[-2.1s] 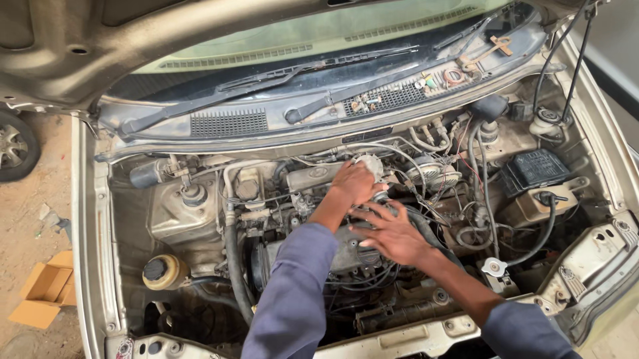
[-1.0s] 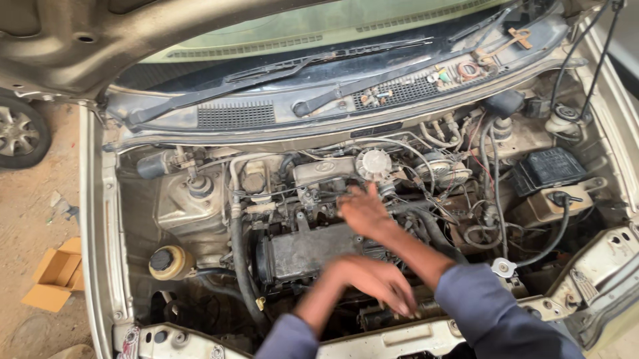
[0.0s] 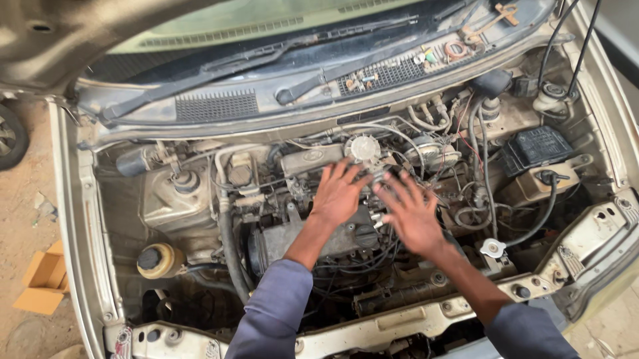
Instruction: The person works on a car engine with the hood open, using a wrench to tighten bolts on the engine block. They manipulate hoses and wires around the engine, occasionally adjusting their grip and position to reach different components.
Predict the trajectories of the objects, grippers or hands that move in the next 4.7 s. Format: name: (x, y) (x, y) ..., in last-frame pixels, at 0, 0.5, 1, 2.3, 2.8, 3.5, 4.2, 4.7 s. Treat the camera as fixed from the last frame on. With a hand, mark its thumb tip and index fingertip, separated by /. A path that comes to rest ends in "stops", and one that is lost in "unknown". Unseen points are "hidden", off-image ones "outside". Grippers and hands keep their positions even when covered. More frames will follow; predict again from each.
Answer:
dark metal T-handle socket wrench: (373, 186) (375, 195) hidden (396, 208) (390, 201) (379, 200) (386, 198) (386, 203)
left hand: (352, 191)/(369, 176) (427, 299)/(425, 258) (396, 181)/(406, 175) (405, 246)/(388, 220) (402, 303)/(412, 301) (370, 191)/(374, 187) (425, 284)/(422, 260) (403, 203)/(413, 192)
right hand: (384, 215)/(378, 186) (367, 152)/(362, 137) (353, 183)/(342, 171) (372, 141)/(379, 120) (314, 220)/(308, 197) (366, 231)/(367, 214) (322, 190)/(328, 178) (336, 236)/(336, 227)

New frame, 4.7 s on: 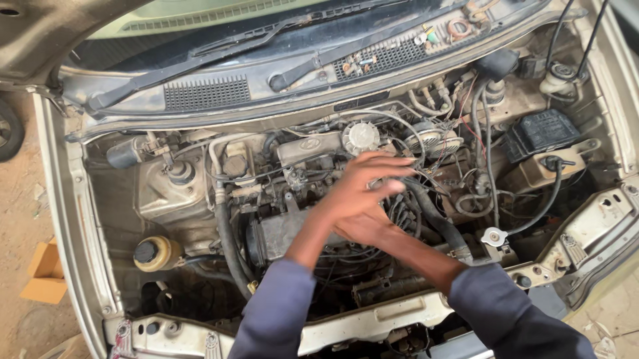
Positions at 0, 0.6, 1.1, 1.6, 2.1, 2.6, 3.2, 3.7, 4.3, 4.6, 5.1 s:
dark metal T-handle socket wrench: (385, 191) (367, 181) (378, 194) (381, 187) (374, 191) (381, 192) (388, 185) (378, 189) (385, 189) (382, 184) (381, 192)
left hand: (402, 193)/(413, 180) (356, 176)/(360, 164) (397, 231)/(375, 202) (383, 219)/(400, 220) (380, 181)/(383, 173) (369, 210)/(370, 195) (385, 211)/(409, 208) (372, 180)/(380, 172) (420, 259)/(409, 246) (402, 320)/(419, 313) (394, 186)/(400, 178)
right hand: (335, 225)/(335, 215) (353, 217)/(350, 198) (336, 151)/(343, 133) (322, 216)/(318, 200) (355, 233)/(357, 224) (376, 144)/(382, 130) (321, 211)/(322, 200) (358, 226)/(357, 216) (339, 145)/(355, 137) (321, 205)/(327, 196) (354, 230)/(354, 219)

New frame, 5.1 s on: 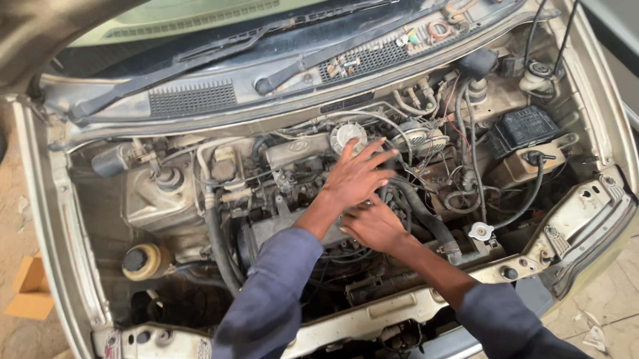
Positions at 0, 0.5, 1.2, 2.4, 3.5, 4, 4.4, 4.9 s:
dark metal T-handle socket wrench: (371, 191) (366, 186) (376, 187) (380, 191) (358, 180) (365, 199) (373, 185) (369, 186)
left hand: (383, 185)/(389, 177) (345, 203)/(349, 189) (390, 236)/(399, 239) (414, 260)/(400, 228) (350, 172)/(342, 170) (381, 248)/(363, 215) (383, 280)/(384, 277) (379, 204)/(372, 196)
right hand: (345, 230)/(345, 219) (377, 161)/(382, 143) (317, 217)/(319, 203) (327, 161)/(329, 151) (354, 212)/(351, 203) (342, 158)/(342, 155) (311, 207)/(313, 203) (329, 231)/(326, 225)

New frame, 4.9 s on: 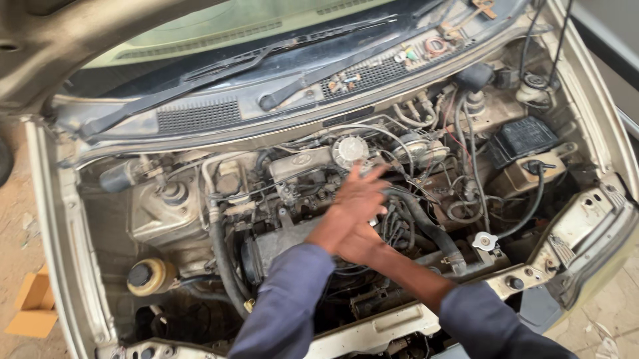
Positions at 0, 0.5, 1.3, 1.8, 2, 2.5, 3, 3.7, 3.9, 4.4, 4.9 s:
dark metal T-handle socket wrench: (371, 197) (351, 195) (376, 197) (360, 199) (351, 196) (376, 207) (377, 201) (383, 213) (380, 209) (372, 207) (355, 191)
left hand: (382, 215)/(374, 207) (342, 195)/(351, 184) (370, 238)/(377, 246) (362, 182)/(354, 184) (346, 190)/(338, 195) (418, 291)/(421, 281) (379, 202)/(384, 199) (398, 246)/(388, 224) (398, 275)/(406, 272) (365, 202)/(378, 191) (339, 210)/(339, 182)
right hand: (332, 242)/(329, 237) (357, 208)/(359, 203) (333, 205)/(329, 200) (348, 244)/(347, 232) (360, 212)/(352, 194) (312, 201)/(310, 198) (320, 250)/(319, 239) (329, 155)/(331, 143) (306, 211)/(306, 201) (339, 261)/(343, 253) (363, 166)/(360, 172)

